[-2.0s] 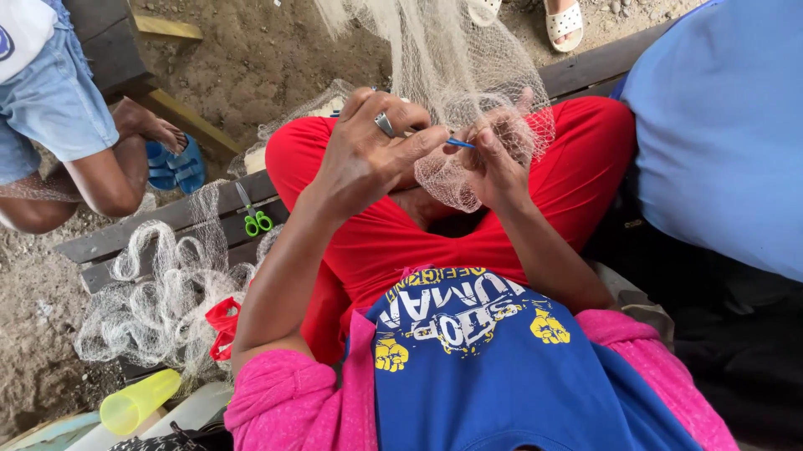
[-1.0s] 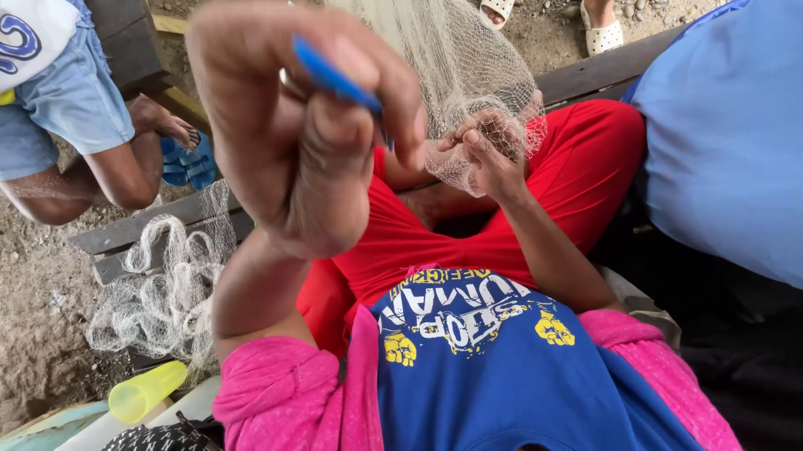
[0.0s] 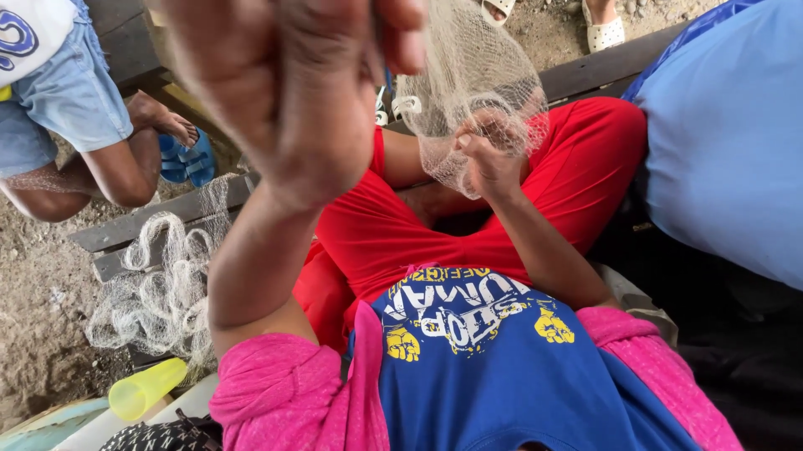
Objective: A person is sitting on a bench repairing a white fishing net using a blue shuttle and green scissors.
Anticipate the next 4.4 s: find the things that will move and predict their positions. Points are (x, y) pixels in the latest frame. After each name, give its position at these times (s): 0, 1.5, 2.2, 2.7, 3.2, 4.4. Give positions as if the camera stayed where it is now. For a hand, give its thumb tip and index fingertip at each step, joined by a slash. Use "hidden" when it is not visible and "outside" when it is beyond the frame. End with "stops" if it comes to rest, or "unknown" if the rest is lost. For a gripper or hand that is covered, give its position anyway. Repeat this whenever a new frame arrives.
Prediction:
blue netting shuttle: (385, 75) (462, 140) (554, 283) (434, 170) (282, 264) hidden
left hand: outside (455, 118)/(458, 128) (533, 265)/(537, 260) (433, 146)/(419, 115) (304, 265)/(300, 250) (453, 246)/(472, 221)
right hand: (461, 144)/(469, 135) (482, 143)/(471, 164) (478, 136)/(476, 140) (476, 141)/(471, 142) (481, 138)/(469, 146) (469, 145)/(464, 145)

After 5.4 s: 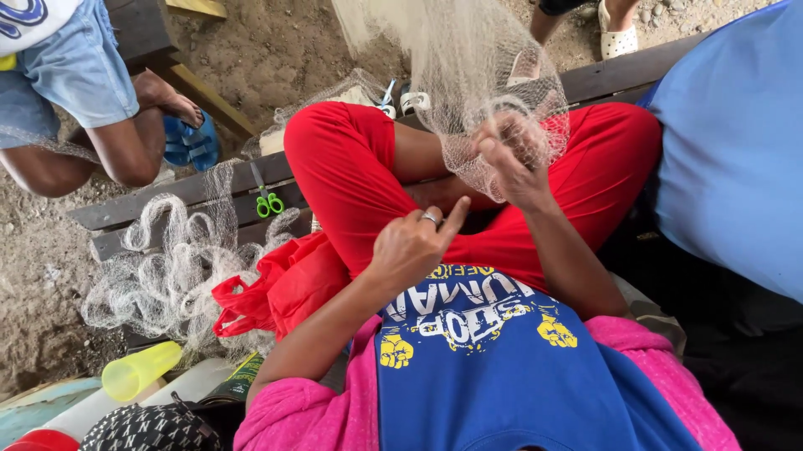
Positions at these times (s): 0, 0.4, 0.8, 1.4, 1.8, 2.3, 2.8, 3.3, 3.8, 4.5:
blue netting shuttle: hidden hidden (304, 146) (294, 122) (297, 125) stops
green-handled scissors: (265, 193) (265, 193) (265, 193) (265, 193) (265, 193) (260, 192) (259, 191) (265, 193) (249, 180) (408, 152)
white fishing net: (487, 88) (485, 87) (457, 81) (439, 53) (431, 56) (437, 57) (441, 55) (448, 52) (451, 51) (456, 54)
left hand: (443, 229)/(469, 205) (453, 240)/(481, 221) (320, 148)/(321, 138) (320, 140)/(305, 126) (329, 140)/(299, 124) (280, 212)/(266, 207) (269, 202)/(256, 196) (268, 204)/(260, 199) (265, 177)/(249, 154) (396, 177)/(391, 137)
right hand: (474, 149)/(473, 147) (472, 144)/(473, 144) (436, 112)/(430, 119) (430, 83)/(420, 97) (428, 99)/(422, 107) (431, 99)/(425, 113) (441, 93)/(430, 104) (444, 98)/(441, 109) (451, 90)/(438, 104) (457, 106)/(439, 113)

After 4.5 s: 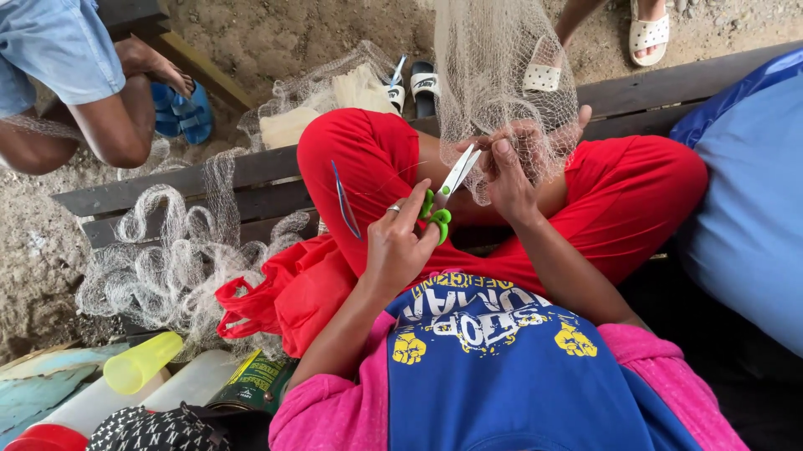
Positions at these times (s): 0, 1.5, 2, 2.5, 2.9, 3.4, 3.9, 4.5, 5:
green-handled scissors: (443, 195) (455, 203) (463, 198) (459, 188) (463, 183) (472, 182) (476, 182) (477, 179) (488, 183)
left hand: (430, 224)/(429, 184) (448, 232)/(450, 195) (460, 219)/(459, 180) (446, 209)/(443, 174) (445, 203)/(442, 169) (457, 201)/(453, 167) (465, 199)/(463, 167) (467, 197)/(462, 165) (476, 203)/(478, 173)
right hand: (499, 145)/(478, 149) (505, 147)/(494, 147) (515, 153)/(496, 163) (506, 154)/(489, 161) (518, 143)/(514, 143) (522, 148)/(506, 156) (521, 151)/(505, 160) (520, 150)/(500, 160) (526, 150)/(504, 146)

